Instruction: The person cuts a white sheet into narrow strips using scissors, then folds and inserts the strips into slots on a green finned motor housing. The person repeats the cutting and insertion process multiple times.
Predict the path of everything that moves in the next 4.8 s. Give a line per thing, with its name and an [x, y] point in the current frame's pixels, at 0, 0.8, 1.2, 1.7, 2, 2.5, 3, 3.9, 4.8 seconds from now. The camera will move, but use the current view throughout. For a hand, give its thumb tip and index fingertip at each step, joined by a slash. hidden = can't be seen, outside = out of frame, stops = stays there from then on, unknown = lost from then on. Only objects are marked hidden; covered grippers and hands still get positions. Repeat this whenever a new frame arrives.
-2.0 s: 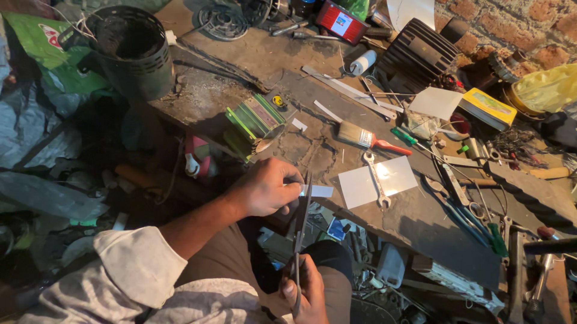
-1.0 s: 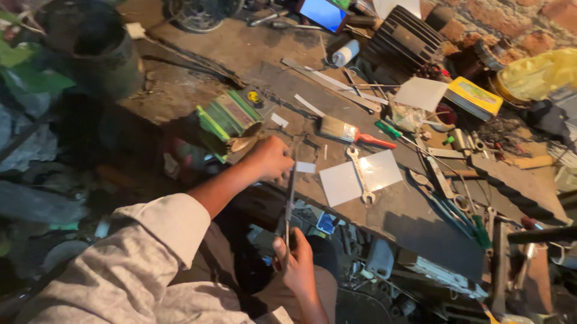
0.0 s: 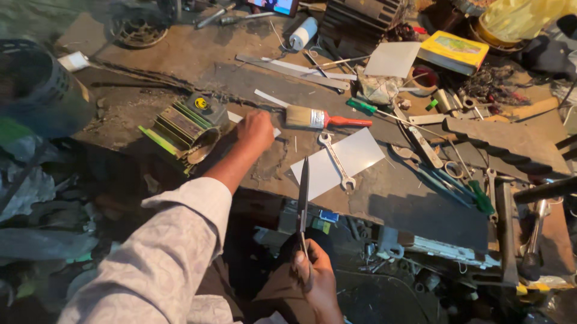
large metal scissors: [302, 221] [309, 227] [305, 224] [337, 200] [338, 198] [326, 167] [301, 205] [274, 206] [271, 203]
short white strip: [234, 117] hidden hidden [304, 218] [286, 231] [277, 207] [266, 154] [266, 164] [261, 161]
left hand: [274, 125]/[271, 119] [264, 125]/[247, 101] [251, 108]/[250, 99] [272, 234]/[292, 218] [248, 249]/[259, 223] [250, 220]/[255, 210] [230, 161]/[235, 161] [244, 168]/[249, 169] [243, 160]/[246, 163]
right hand: [298, 251]/[296, 258] [317, 258]/[313, 261] [313, 259]/[311, 263] [322, 245]/[319, 233] [298, 237]/[308, 228] [277, 216]/[290, 210] [276, 264]/[276, 246] [243, 254]/[248, 249] [240, 238]/[247, 239]

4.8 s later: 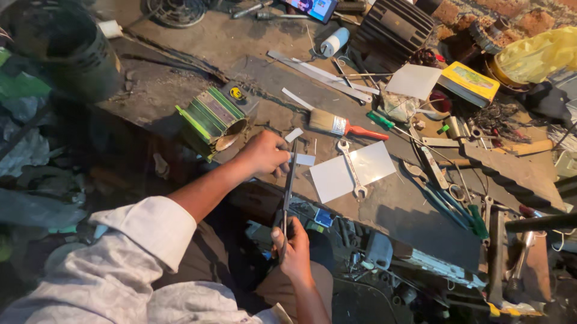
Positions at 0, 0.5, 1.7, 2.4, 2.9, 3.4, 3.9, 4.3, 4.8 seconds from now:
large metal scissors: [287, 200] [292, 196] [395, 177] [397, 180] stops
short white strip: [290, 157] hidden hidden hidden hidden [272, 263] [221, 278] [201, 281] [212, 305]
left hand: [286, 155]/[287, 158] [293, 133]/[294, 136] [275, 151]/[271, 140] [282, 112]/[273, 105] [284, 126]/[270, 115] [268, 273]/[270, 261] [212, 281]/[214, 277] [195, 281]/[198, 280] [205, 304]/[206, 300]
right hand: [274, 228]/[278, 230] [284, 212]/[284, 215] [386, 154]/[389, 155] [333, 64]/[346, 63] [331, 140]/[331, 140] [282, 263]/[281, 261] [225, 281]/[229, 277] outside/[229, 293] [224, 315]/[227, 300]

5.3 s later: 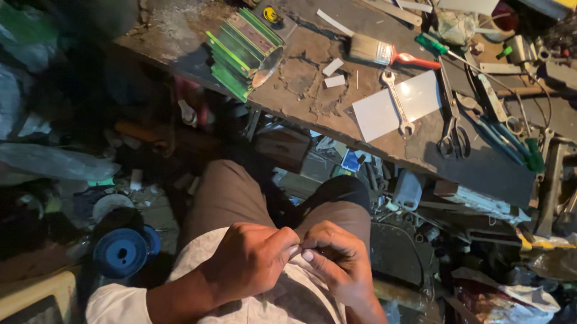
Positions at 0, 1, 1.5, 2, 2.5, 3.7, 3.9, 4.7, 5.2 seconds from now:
short white strip: [298, 249] [315, 271] [328, 286] [331, 280] [328, 284] [327, 272] [319, 278] [307, 261] [300, 252]
left hand: [290, 252]/[289, 245] [294, 287]/[311, 274] [316, 285]/[320, 275] [323, 290]/[324, 274] [308, 294]/[323, 279] [305, 279]/[321, 271] [311, 281]/[320, 269] [297, 279]/[295, 278] [293, 253]/[291, 246]
right hand: [303, 255]/[304, 251] [320, 292]/[321, 279] [330, 302]/[336, 285] [335, 297]/[339, 283] [337, 288]/[340, 273] [336, 285]/[339, 275] [330, 274]/[338, 268] [326, 278]/[330, 281] [312, 267]/[316, 262]

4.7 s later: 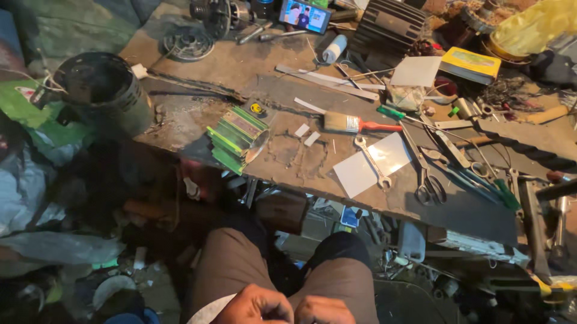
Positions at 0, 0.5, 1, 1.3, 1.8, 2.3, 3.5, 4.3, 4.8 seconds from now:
short white strip: [291, 306] [287, 301] [284, 288] [296, 293] [296, 299] [292, 298] [294, 323] [297, 320] [299, 318]
left hand: outside [281, 301]/[279, 295] [282, 293]/[284, 290] [290, 296]/[291, 296] [288, 299]/[289, 297] [288, 300]/[286, 299] outside/[287, 320] [291, 317]/[285, 315] outside/[290, 316]
right hand: [309, 322]/outside [299, 315]/[302, 310] [304, 308]/[309, 301] [308, 297]/[309, 292] [303, 298]/[304, 297] [298, 306]/[303, 301] outside/[300, 321] outside outside/[306, 315]

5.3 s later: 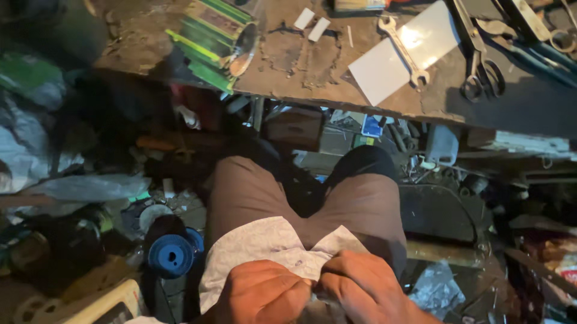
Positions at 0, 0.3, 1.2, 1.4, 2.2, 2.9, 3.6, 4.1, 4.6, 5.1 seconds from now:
silver open-ended wrench: [403, 52] [403, 52] [403, 52] [403, 52] [403, 52] [394, 36] [303, 62] [290, 78] stops
short white strip: [315, 293] [326, 293] [318, 273] [313, 275] [288, 147] [272, 65] [256, 77] [251, 68] [248, 70] [259, 71]
left hand: [304, 300]/[300, 286] [324, 287]/[318, 278] [312, 278]/[305, 271] [304, 278]/[303, 276] [286, 88]/[290, 81] [290, 99]/[282, 69] [264, 114]/[261, 82] [259, 103]/[259, 83] [254, 105]/[251, 77] [265, 106]/[260, 84]
right hand: [326, 298]/[323, 273] [352, 294]/[352, 279] [323, 293]/[327, 273] [320, 279]/[327, 273] [392, 73]/[391, 68] [401, 4]/outside [279, 69]/[287, 62] [263, 69]/[269, 57] [261, 70]/[268, 59] [270, 77]/[279, 68]

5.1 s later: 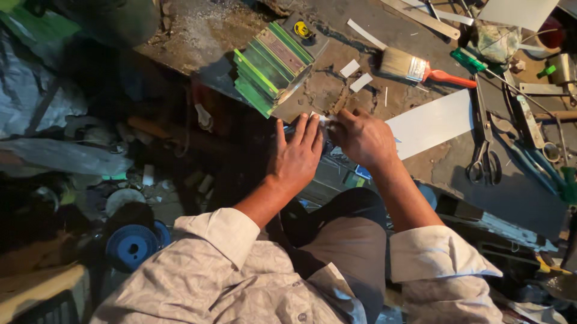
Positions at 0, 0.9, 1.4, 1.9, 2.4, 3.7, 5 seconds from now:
silver open-ended wrench: [331, 124] [366, 119] [387, 116] [388, 116] [391, 114] [343, 125] [336, 123]
short white strip: [320, 119] hidden hidden [345, 129] [354, 132] [332, 121] [324, 118]
left hand: [316, 152]/[317, 130] [336, 137]/[333, 134] [365, 127]/[364, 126] [345, 120]/[335, 109] [350, 138]/[355, 124] [326, 151]/[330, 132] [319, 148]/[323, 128]
right hand: [332, 130]/[343, 124] [347, 123]/[356, 116] [384, 119]/[390, 124] [385, 118]/[392, 126] [387, 117]/[393, 124] [343, 126]/[355, 121] [337, 132]/[346, 125]

